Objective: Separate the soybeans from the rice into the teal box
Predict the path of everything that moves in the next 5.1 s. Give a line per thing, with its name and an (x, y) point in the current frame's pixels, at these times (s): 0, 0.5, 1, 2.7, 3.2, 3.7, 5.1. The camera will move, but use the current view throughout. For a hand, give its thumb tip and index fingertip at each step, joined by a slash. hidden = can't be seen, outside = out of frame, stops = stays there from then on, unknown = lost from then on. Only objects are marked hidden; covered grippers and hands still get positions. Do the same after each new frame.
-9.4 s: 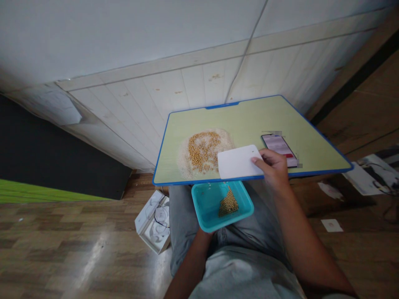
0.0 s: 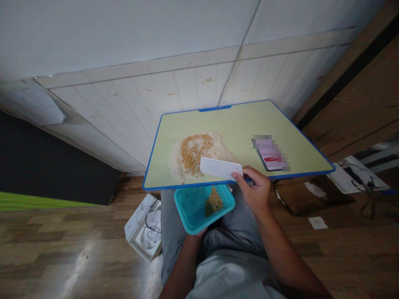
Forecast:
white rectangular card: (221, 169) (215, 176) (199, 177) (227, 156) (231, 154) (226, 159) (214, 164)
right hand: (233, 173)/(233, 178) (227, 178)/(229, 183) (212, 179)/(213, 185) (238, 163)/(236, 164) (241, 162)/(239, 163) (238, 164)/(237, 166) (226, 166)/(227, 170)

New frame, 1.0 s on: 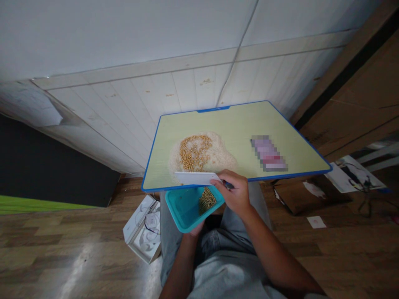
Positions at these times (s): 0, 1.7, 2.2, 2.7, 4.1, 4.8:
white rectangular card: (198, 178) (226, 156) (230, 155) (225, 160) (213, 165) (213, 167)
right hand: (211, 180)/(211, 186) (237, 163)/(235, 164) (240, 163)/(238, 164) (237, 164)/(236, 167) (225, 167)/(225, 171) (226, 171)/(226, 175)

